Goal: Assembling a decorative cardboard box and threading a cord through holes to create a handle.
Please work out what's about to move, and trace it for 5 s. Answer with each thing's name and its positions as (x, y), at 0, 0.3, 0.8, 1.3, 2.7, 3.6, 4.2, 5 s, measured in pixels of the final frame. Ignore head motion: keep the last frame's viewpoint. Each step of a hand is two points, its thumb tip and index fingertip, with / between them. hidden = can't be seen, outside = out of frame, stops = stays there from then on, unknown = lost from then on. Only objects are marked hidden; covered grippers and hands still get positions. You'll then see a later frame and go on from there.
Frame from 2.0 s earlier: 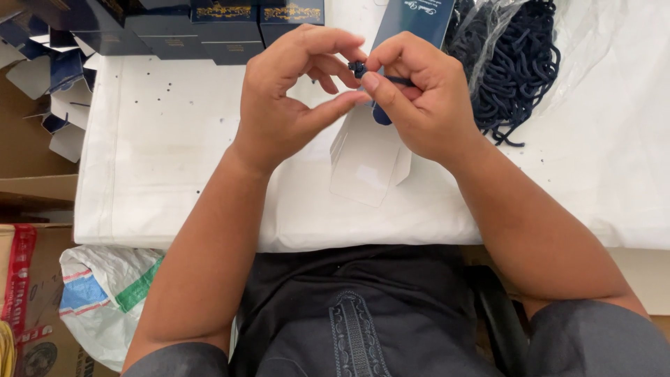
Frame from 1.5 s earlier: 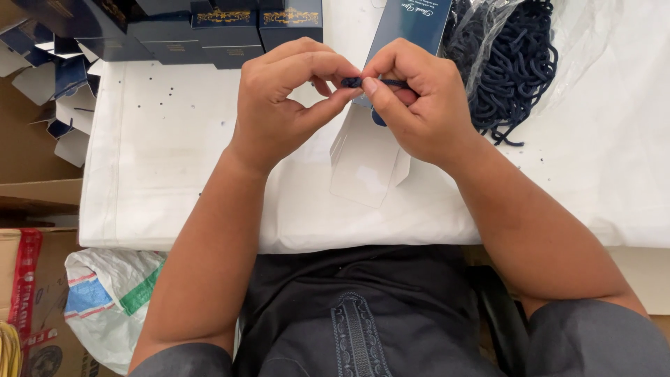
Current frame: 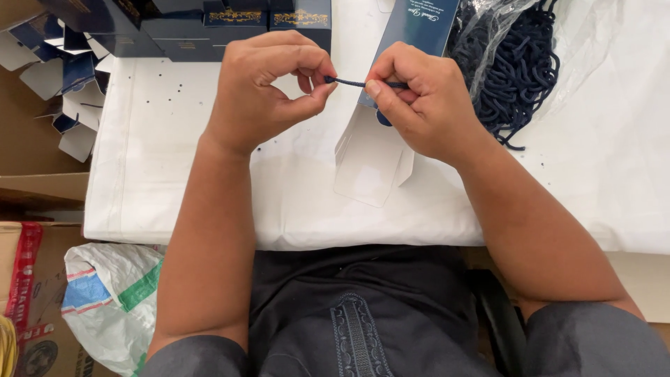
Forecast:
navy cardboard box with gold ornament: (415, 40) (415, 40) (415, 40) (415, 40) (405, 51) (390, 74) (394, 103) (363, 97)
navy handle cord: (358, 84) (358, 85) (365, 85) (361, 92) (497, 128) (434, 177) (435, 199) (410, 154)
left hand: (333, 81)/(332, 83) (340, 81)/(339, 80) (357, 94)/(342, 93) (340, 91)/(335, 94) (322, 122)/(386, 72) (341, 131)/(354, 138) (360, 233)/(357, 199) (348, 183)/(349, 157)
right hand: (374, 82)/(376, 93) (374, 86)/(376, 93) (379, 83)/(382, 98) (383, 89)/(393, 101) (596, 136)/(598, 146) (473, 171)/(464, 170) (440, 181)/(438, 176) (409, 143)/(414, 143)

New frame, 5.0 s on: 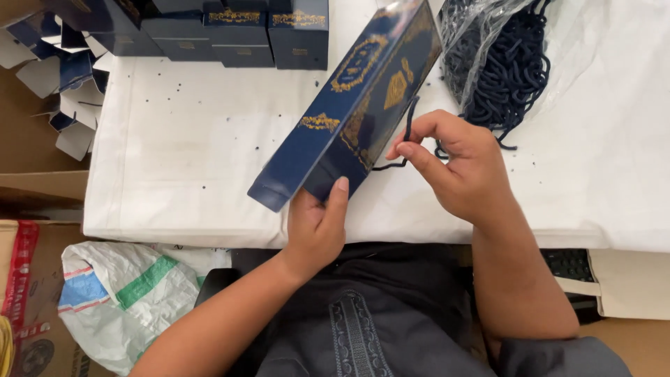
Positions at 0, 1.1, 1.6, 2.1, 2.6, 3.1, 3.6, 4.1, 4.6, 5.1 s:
navy handle cord: (404, 152) (401, 135) (396, 138) (391, 139) (391, 145) (395, 154) (382, 149) (371, 156) (370, 151) (390, 157)
left hand: (343, 181)/(344, 155) (371, 173)/(361, 167) (359, 173)/(359, 163) (343, 169)/(348, 165) (341, 170)/(341, 151) (354, 181)/(342, 158) (354, 199)/(359, 170) (346, 195)/(353, 168) (303, 186)/(305, 168) (306, 189)/(309, 171)
right hand: (403, 141)/(408, 142) (378, 157)/(383, 155) (378, 151)/(378, 151) (386, 138)/(376, 151) (379, 144)/(379, 138) (374, 146)/(371, 144) (379, 141)/(381, 143) (370, 149)/(367, 149) stops

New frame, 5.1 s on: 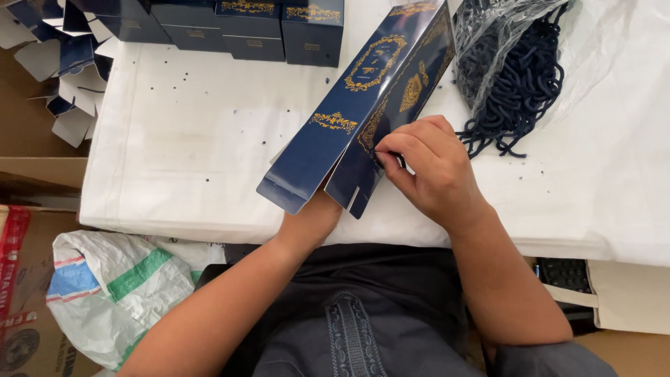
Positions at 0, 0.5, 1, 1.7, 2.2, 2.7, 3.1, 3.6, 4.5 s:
navy handle cord: (399, 160) (383, 158) (397, 171) (398, 172) (402, 166) (404, 164) (405, 167) (406, 172) (401, 178)
right hand: (379, 147)/(378, 146) (373, 153)/(377, 150) (371, 162)/(375, 159) (380, 160)/(374, 157) (384, 157)/(382, 154) (386, 162)/(387, 157) (383, 160)/(386, 156) (382, 157)/(383, 157) (380, 160)/(384, 164)

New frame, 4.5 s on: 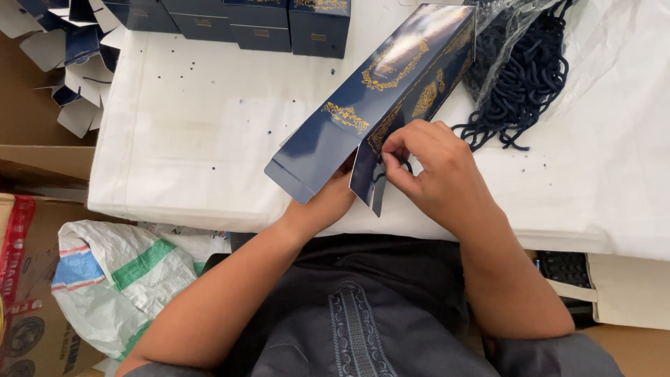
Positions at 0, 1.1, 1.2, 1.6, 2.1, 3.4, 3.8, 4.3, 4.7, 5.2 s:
navy cardboard box with gold ornament: (385, 96) (395, 105) (393, 106) (393, 105) (393, 106) (390, 103) (392, 104) stops
navy handle cord: (404, 167) (414, 164) (413, 164) (408, 175) (384, 184) (401, 179) (402, 182) (400, 179) (399, 171) (402, 172)
left hand: (313, 178)/(318, 163) (317, 176)/(322, 161) (317, 175)/(322, 160) (317, 176)/(322, 160) (321, 172)/(327, 157) (322, 173)/(328, 158) (324, 170)/(330, 155) (322, 170)/(327, 156) (321, 169)/(327, 155) (370, 182)/(379, 159)
right hand: (384, 149)/(387, 152) (393, 157)/(392, 158) (392, 159)/(391, 158) (384, 159)/(391, 163) (395, 159)/(402, 181) (385, 199)/(362, 127) (390, 194)/(365, 129) (390, 188)/(365, 131) (398, 177)/(369, 130) (399, 173)/(369, 129)

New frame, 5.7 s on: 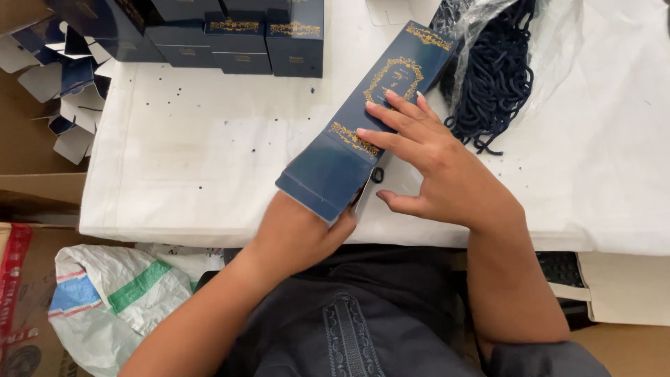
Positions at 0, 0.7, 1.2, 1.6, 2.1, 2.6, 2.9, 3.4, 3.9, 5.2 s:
navy cardboard box with gold ornament: (382, 113) (376, 116) (374, 117) (371, 138) (371, 138) (371, 138) (371, 138) (388, 151) (408, 175) (416, 177)
navy handle cord: (378, 175) (338, 201) (361, 209) (354, 209) (345, 226) (342, 196) (340, 194) (344, 190) (347, 188) (357, 191)
left hand: (350, 203)/(357, 178) (327, 200)/(328, 212) (374, 259)/(370, 265) (371, 253)/(351, 265) (343, 238)/(345, 208) (336, 230)/(337, 233) (339, 235)/(342, 234) (341, 204)/(338, 215) (342, 209)/(353, 221) (335, 217)/(342, 209)
right hand: (377, 194)/(357, 135) (374, 177)/(400, 122) (341, 171)/(347, 185) (385, 202)/(359, 202) (350, 215)/(343, 214) (355, 207)/(352, 210) (349, 222)/(353, 226) (339, 252)/(355, 266) (341, 250)/(344, 250) (350, 212)/(349, 206)

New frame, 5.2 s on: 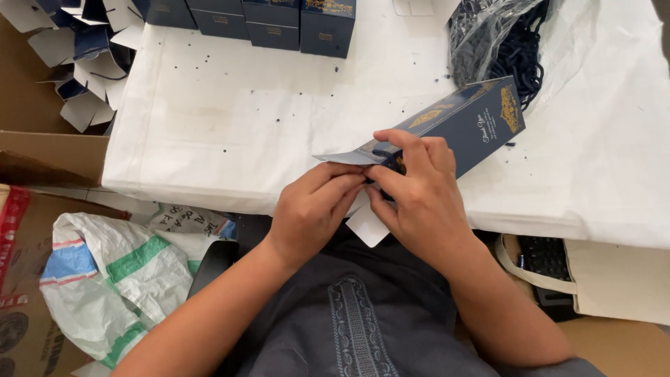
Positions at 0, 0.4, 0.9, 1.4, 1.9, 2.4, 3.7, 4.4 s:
navy handle cord: (379, 157) (375, 170) (369, 166) (370, 169) (373, 174) (372, 179) stops
left hand: (356, 181)/(363, 173) (360, 178)/(346, 167) (359, 175)/(339, 164) (361, 179)/(347, 167) (367, 189)/(369, 166) (367, 193)/(372, 177) (367, 188)/(368, 182) (359, 184)/(362, 183)
right hand: (371, 177)/(369, 172) (371, 177)/(374, 175) (371, 174)/(377, 181) (371, 177)/(378, 183) (382, 178)/(383, 187) (380, 186)/(383, 188) (370, 184)/(367, 176) (376, 178)/(377, 186)

